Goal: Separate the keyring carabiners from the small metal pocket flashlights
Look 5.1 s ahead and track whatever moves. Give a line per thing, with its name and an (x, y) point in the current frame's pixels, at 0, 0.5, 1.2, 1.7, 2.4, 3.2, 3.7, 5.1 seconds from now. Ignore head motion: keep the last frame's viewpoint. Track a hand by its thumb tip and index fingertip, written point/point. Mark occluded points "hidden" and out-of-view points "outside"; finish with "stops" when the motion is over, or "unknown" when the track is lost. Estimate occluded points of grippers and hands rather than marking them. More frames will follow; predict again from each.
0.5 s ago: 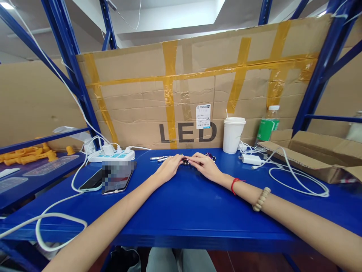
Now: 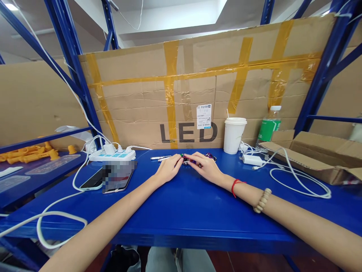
red pocket flashlight: (182, 159) (179, 164) (181, 167) (184, 163) (181, 165) (182, 164) (182, 165) (183, 167)
red carabiner: (186, 159) (186, 161) (187, 160) (189, 160) (188, 160) (188, 159) (188, 159) (205, 155)
left hand: (183, 159)/(182, 164) (184, 163)/(183, 166) (186, 166)/(184, 170) (187, 163)/(188, 166) (188, 166)/(189, 167) (186, 165)/(188, 164) (187, 166)/(188, 164) (189, 168)/(186, 166)
right hand: (190, 163)/(184, 156) (189, 167)/(184, 163) (190, 170)/(190, 172) (191, 163)/(188, 163) (191, 160)/(186, 159) (191, 159)/(185, 158) (191, 159)/(185, 158) (200, 154)/(199, 155)

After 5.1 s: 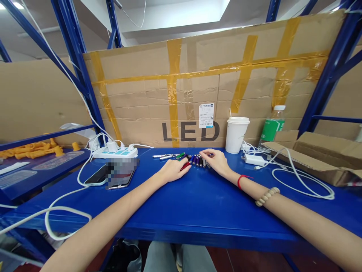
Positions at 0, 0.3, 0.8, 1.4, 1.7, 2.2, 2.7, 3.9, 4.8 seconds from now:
red pocket flashlight: (185, 165) (185, 164) (186, 164) (186, 165) (185, 164) (184, 165) (185, 162) (212, 152) (207, 155)
left hand: (190, 166)/(187, 165) (189, 165)/(186, 161) (188, 165)/(186, 165) (189, 166)/(186, 167) (189, 165)/(186, 166) (188, 164)/(185, 167) (189, 163)/(184, 165) (189, 163)/(187, 163) (179, 160)/(177, 160)
right hand: (201, 152)/(200, 154) (190, 159)/(188, 160) (189, 160)/(188, 164) (189, 162)/(188, 164) (193, 155)/(191, 156) (208, 156)/(203, 151) (185, 170)/(184, 171) (215, 153)/(209, 151) (204, 153)/(201, 152)

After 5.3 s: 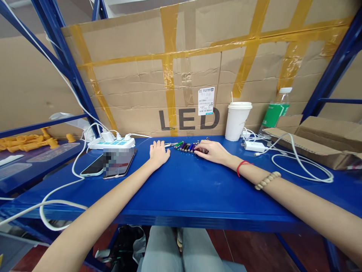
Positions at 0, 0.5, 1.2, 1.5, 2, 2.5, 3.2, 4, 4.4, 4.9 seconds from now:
silver pocket flashlight: hidden hidden (167, 146) (169, 140) (181, 146) (181, 149) (183, 147) (180, 149) stops
silver carabiner: hidden hidden hidden (174, 140) (187, 148) (188, 148) (187, 146) (185, 149) (185, 150) (186, 152)
left hand: (168, 148)/(165, 143) (166, 147)/(164, 145) (166, 145)/(163, 147) (167, 139)/(165, 142) (182, 144)/(178, 146) (186, 150)/(179, 154) (182, 147)/(181, 148) (182, 148)/(182, 150) (182, 151)/(181, 153) (183, 152)/(180, 155)
right hand: (197, 151)/(195, 150) (198, 151)/(196, 152) (198, 150)/(196, 152) (197, 150)/(194, 149) (188, 149)/(185, 153) (191, 146)/(184, 143) (191, 149)/(185, 142) (188, 152)/(183, 146) (188, 153)/(184, 150) (187, 155)/(186, 156)

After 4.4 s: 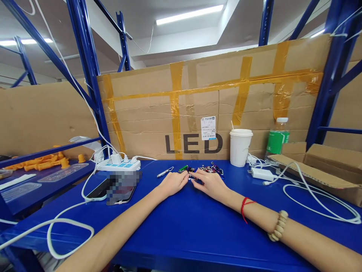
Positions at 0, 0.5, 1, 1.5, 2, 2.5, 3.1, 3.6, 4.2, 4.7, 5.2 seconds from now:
silver carabiner: (190, 176) (191, 177) (192, 179) (194, 168) (193, 170) (194, 171) (193, 173) (195, 174) (196, 168) (213, 166) hidden
left hand: (187, 176)/(186, 178) (188, 178)/(185, 181) (189, 178)/(185, 181) (190, 177)/(188, 174) (189, 178)/(186, 176) (188, 179)/(186, 177) (188, 178)/(187, 175) (189, 179)/(188, 175) (193, 179)/(192, 178) (193, 180)/(190, 179) (191, 179)/(192, 172)
right hand: (193, 179)/(189, 175) (192, 182)/(191, 182) (194, 182)/(194, 186) (197, 171)/(195, 174) (196, 172)/(191, 171) (197, 174)/(191, 171) (198, 177)/(193, 170) (198, 176)/(196, 177) (198, 170)/(192, 168) (215, 165)/(209, 163) (209, 165)/(207, 168)

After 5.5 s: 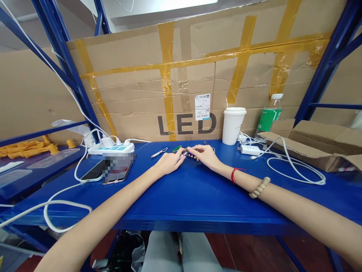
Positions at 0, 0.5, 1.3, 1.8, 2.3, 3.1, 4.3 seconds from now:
silver pocket flashlight: (157, 154) (157, 154) (157, 154) (157, 154) (155, 155) (165, 151) (181, 151)
silver carabiner: (165, 150) (165, 150) (165, 150) (165, 150) hidden hidden (184, 152)
left hand: (184, 157)/(184, 151) (185, 157)/(184, 154) (184, 157)/(183, 156) (186, 156)/(187, 154) (175, 152)/(173, 149) (166, 152)/(166, 152) (183, 151)/(183, 156)
right hand: (189, 149)/(188, 152) (187, 151)/(188, 155) (205, 145)/(204, 143) (183, 160)/(179, 156) (207, 141)/(205, 143) (203, 145)/(200, 143) (188, 153)/(179, 148)

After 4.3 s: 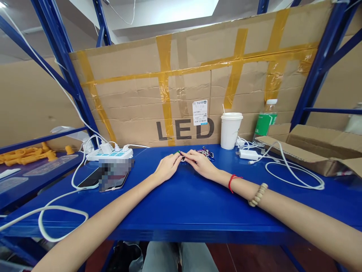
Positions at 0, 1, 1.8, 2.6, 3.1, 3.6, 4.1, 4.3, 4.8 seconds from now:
silver carabiner: (183, 158) (183, 157) (181, 157) (185, 157) (193, 146) hidden hidden hidden hidden
right hand: (186, 159)/(177, 153) (186, 157)/(185, 162) (184, 161)/(179, 157) (187, 159)/(186, 162) (194, 150)/(191, 149) (189, 150)/(187, 155) (185, 153)/(183, 155) (192, 147)/(190, 148) (187, 158)/(185, 154)

